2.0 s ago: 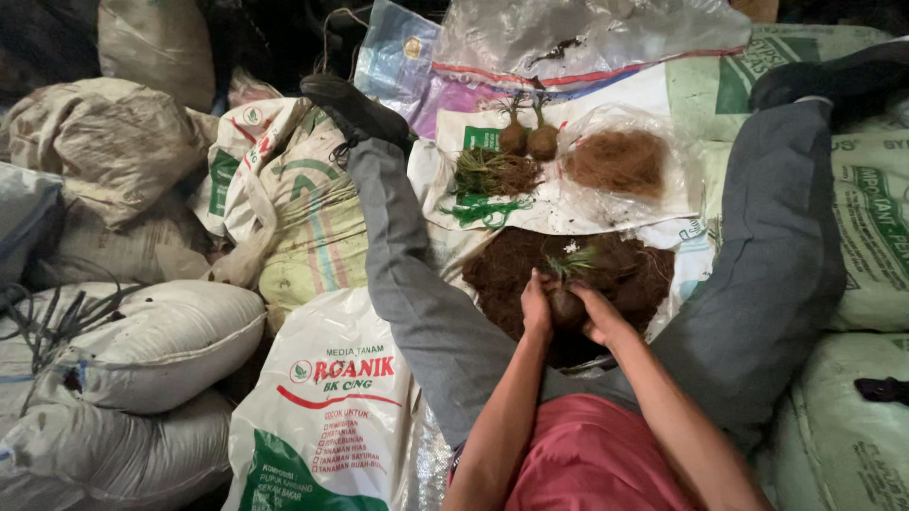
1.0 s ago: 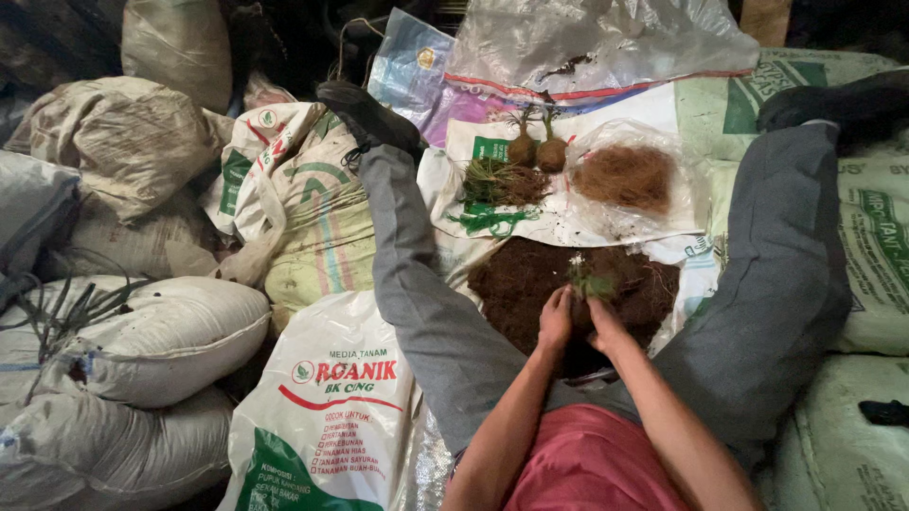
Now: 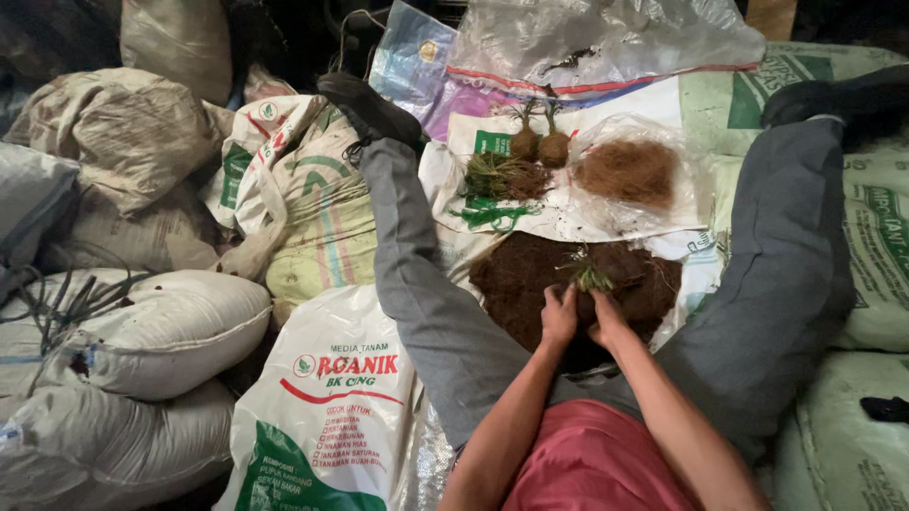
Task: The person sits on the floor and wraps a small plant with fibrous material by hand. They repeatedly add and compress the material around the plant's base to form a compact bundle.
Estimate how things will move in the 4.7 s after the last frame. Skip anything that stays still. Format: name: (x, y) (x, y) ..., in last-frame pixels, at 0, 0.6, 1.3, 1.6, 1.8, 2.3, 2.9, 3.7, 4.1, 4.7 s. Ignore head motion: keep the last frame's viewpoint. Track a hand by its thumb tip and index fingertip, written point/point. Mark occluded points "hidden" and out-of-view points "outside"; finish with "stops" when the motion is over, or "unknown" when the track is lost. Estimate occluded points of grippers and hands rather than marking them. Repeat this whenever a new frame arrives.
left hand: (572, 288)/(558, 288) (543, 279)/(535, 283) (566, 274)/(564, 267) (568, 279)/(567, 270) (564, 279)/(563, 268) (566, 279)/(565, 270) (570, 281)/(568, 273) (570, 278)/(562, 275) (564, 278)/(569, 279) (571, 278)/(571, 279)

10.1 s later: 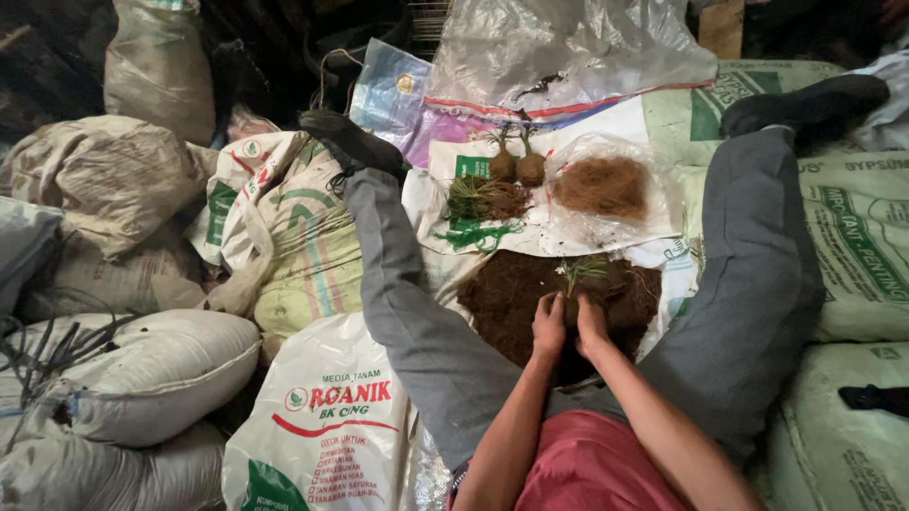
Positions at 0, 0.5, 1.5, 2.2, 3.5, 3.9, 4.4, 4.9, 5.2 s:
left hand: (560, 293)/(559, 290) (553, 287)/(561, 290) (547, 293)/(564, 291) (553, 294)/(560, 287) (563, 291)/(557, 286) (552, 285)/(560, 283) (558, 294)/(559, 289) (541, 298)/(554, 300) (540, 288)/(563, 294)

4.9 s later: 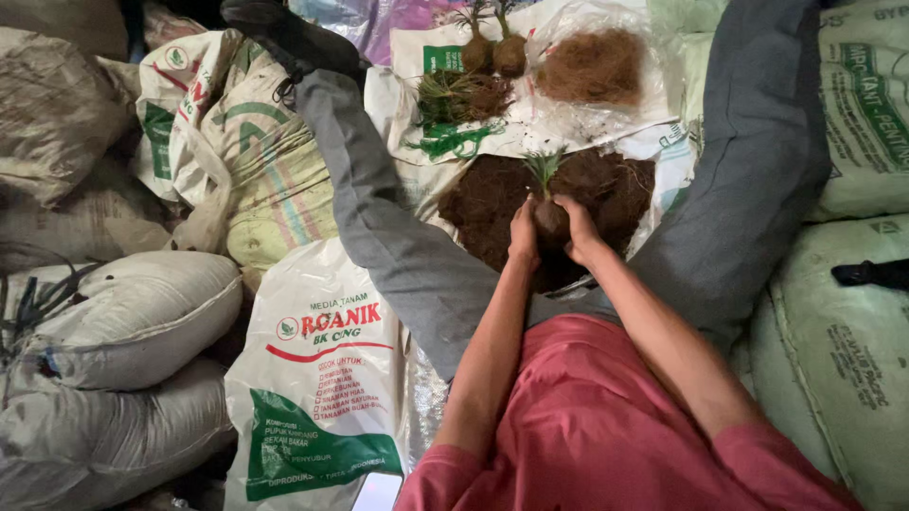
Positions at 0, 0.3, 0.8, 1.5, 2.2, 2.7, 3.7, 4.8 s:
left hand: (527, 197)/(541, 198) (525, 186)/(550, 190) (547, 190)/(554, 182) (544, 194)/(552, 186) (536, 196)/(549, 191) (539, 198)/(549, 195) (535, 198)/(546, 190) (545, 197)/(546, 193)
right hand: (560, 199)/(548, 203) (555, 194)/(551, 183) (561, 190)/(559, 186) (566, 189)/(560, 185) (563, 193)/(553, 191) stops

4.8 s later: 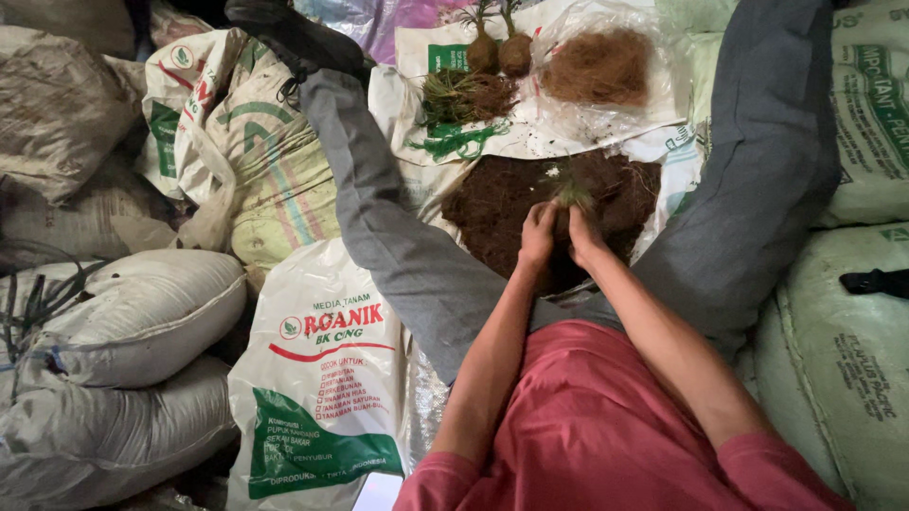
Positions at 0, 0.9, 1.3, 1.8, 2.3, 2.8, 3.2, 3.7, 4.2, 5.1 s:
left hand: (553, 204)/(554, 201) (542, 202)/(544, 197) (537, 202)/(550, 197) (556, 203)/(557, 191) (537, 203)/(547, 197) (548, 204)/(553, 195) (539, 200)/(549, 198) (529, 201)/(534, 190) (538, 201)/(541, 192) (540, 200)/(539, 194)

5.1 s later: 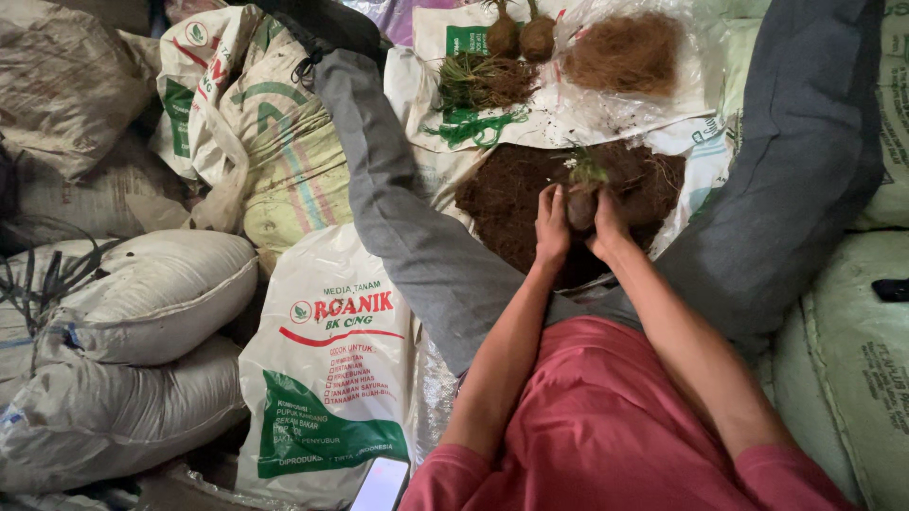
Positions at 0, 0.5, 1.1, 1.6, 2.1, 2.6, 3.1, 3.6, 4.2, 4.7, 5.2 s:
small green plant with soil root ball: (579, 206) (569, 206) (564, 210) (567, 199) (595, 119) (561, 98) (588, 75) (561, 85) (564, 115) (537, 148) (539, 179)
clump of brown fibrous material: hidden hidden hidden hidden hidden hidden (624, 67) (613, 61) (617, 75) (589, 118) (579, 167)
left hand: (559, 192)/(558, 185) (546, 188)/(553, 190) (532, 195)/(551, 204) (524, 177)/(556, 188) (594, 102)/(592, 102) (566, 66)/(554, 71) (591, 47)/(574, 52) (555, 58)/(557, 63) (545, 95)/(558, 100) (516, 137)/(530, 129) (563, 183)/(535, 162)
right hand: (602, 183)/(579, 187) (585, 190)/(578, 182) (576, 191)/(563, 195) (571, 179)/(569, 177) (613, 85)/(602, 92) (568, 161)/(583, 126) (610, 80)/(605, 55) (609, 46)/(617, 16) (604, 74)/(627, 39) (562, 128)/(578, 107) (568, 174)/(573, 157)

